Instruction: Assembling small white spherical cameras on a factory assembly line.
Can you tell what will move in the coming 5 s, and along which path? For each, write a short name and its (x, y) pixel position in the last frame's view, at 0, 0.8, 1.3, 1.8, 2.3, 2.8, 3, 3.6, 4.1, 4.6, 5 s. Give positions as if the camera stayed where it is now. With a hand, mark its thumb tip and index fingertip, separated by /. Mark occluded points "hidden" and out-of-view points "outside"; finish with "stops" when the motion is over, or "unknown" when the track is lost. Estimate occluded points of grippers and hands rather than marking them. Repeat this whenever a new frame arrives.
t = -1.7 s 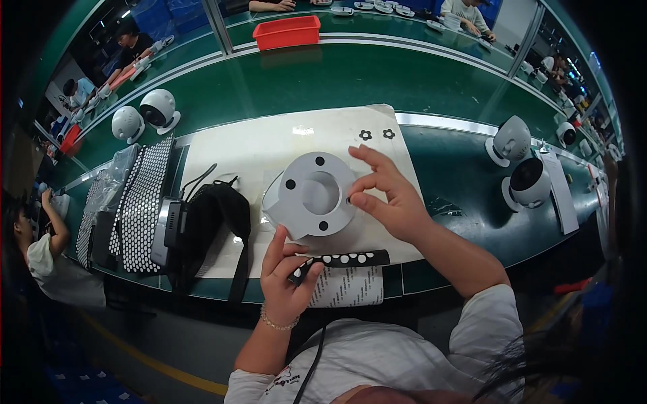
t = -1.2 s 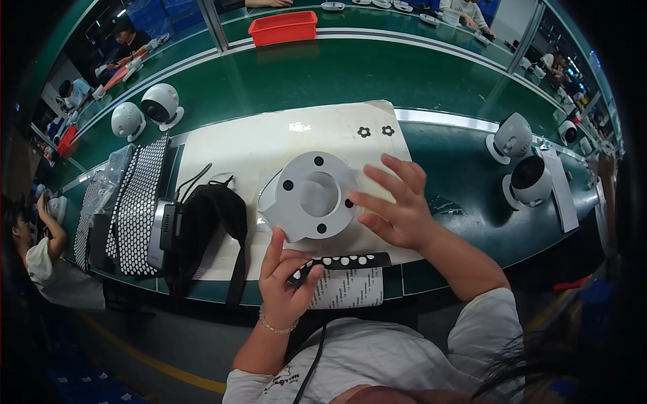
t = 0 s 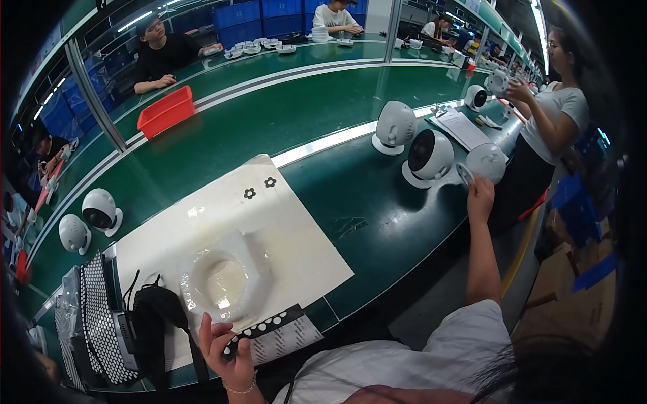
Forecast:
white spherical camera: (483, 165) (465, 160) hidden hidden hidden hidden hidden hidden hidden hidden hidden
left hand: (248, 340)/(233, 338) (250, 339)/(233, 335) (254, 331)/(239, 328) (254, 328)/(239, 326) (257, 332)/(245, 327) stops
right hand: (473, 182)/(474, 174) (391, 221)/(387, 207) (294, 199)/(288, 197) (301, 317)/(271, 304) (293, 316)/(276, 304) (291, 313)/(276, 303) (291, 313)/(276, 303) (291, 313)/(271, 301) (291, 312)/(269, 300) (290, 312)/(267, 296) (308, 321)/(265, 288)

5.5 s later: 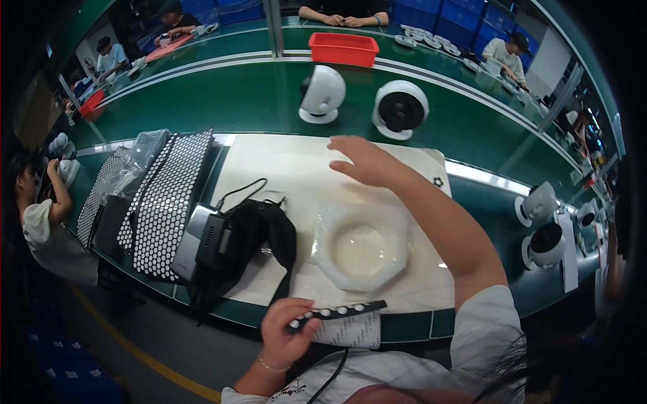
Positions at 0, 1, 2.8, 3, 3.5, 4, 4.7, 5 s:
white spherical camera: (322, 94) (380, 209) (381, 249) stops
black sheet of adhesive pads: (342, 322) (341, 321) (347, 351) (344, 344) (344, 340) (347, 342) (374, 326) (373, 324)
small round black pad: hidden hidden (432, 272) (384, 328) (377, 315) (381, 323) (396, 191) (394, 203)
left hand: (320, 319)/(309, 309) (319, 313)/(307, 303) (323, 349)/(305, 342) (317, 343)/(296, 336) (320, 347)/(300, 343) (318, 346)/(296, 338) (359, 306)/(354, 300) (358, 307)/(351, 298)
right hand: (334, 167)/(332, 146) (406, 160)/(400, 161) (432, 284)/(430, 262) (400, 352)/(389, 317) (391, 328)/(378, 306) (392, 331)/(382, 314) (400, 208)/(395, 188) (409, 221)/(402, 205)

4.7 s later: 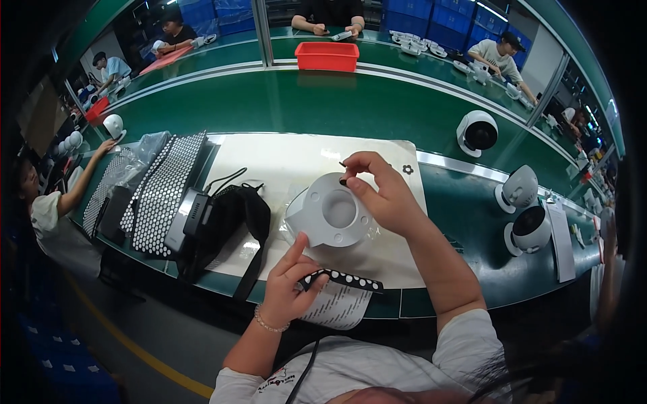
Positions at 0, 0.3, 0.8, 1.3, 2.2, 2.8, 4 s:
black sheet of adhesive pads: (339, 297) (339, 296) (339, 299) (336, 298) (299, 298) (345, 309) (318, 257)
small round black pad: (343, 164) (335, 170) (322, 183) (309, 196) stops
left hand: (325, 277)/(318, 270) (324, 278)/(317, 269) (323, 279)/(318, 270) (322, 280)/(317, 270) (278, 287)/(267, 282) (255, 310)/(259, 252) (285, 276)/(284, 266)
right hand: (352, 181)/(347, 164) (359, 191)/(346, 173) (339, 197)/(336, 179) (317, 197)/(317, 194) (330, 312)/(314, 270) (357, 292)/(350, 291) (383, 286)/(382, 235)

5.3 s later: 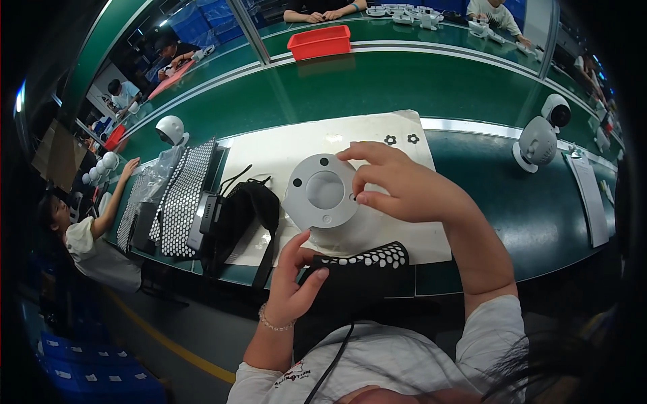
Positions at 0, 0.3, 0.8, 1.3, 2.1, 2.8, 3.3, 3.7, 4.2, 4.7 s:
white spherical camera: (321, 194) (321, 194) (321, 194) (321, 194) (321, 194) (488, 167) (583, 201) stops
black sheet of adhesive pads: (349, 285) (352, 276) (351, 276) (351, 273) (353, 273) (353, 272) (354, 273) (350, 275) (337, 272) (339, 275)
left hand: (324, 272)/(304, 230) (326, 261)/(297, 215) (325, 256)/(300, 215) (326, 258)/(301, 217) (324, 258)/(298, 219) (320, 262)/(314, 244) (317, 267)/(310, 246) (308, 272)/(302, 254) (302, 246)/(293, 231) (305, 256)/(294, 238)
right hand: (365, 198)/(363, 194) (363, 197)/(363, 191) (368, 228)/(364, 200) (387, 226)/(362, 194) (376, 199)/(371, 184) (489, 201)/(496, 190) (561, 214)/(561, 215) (478, 185)/(476, 180) (437, 164)/(437, 152) (365, 258)/(362, 216)

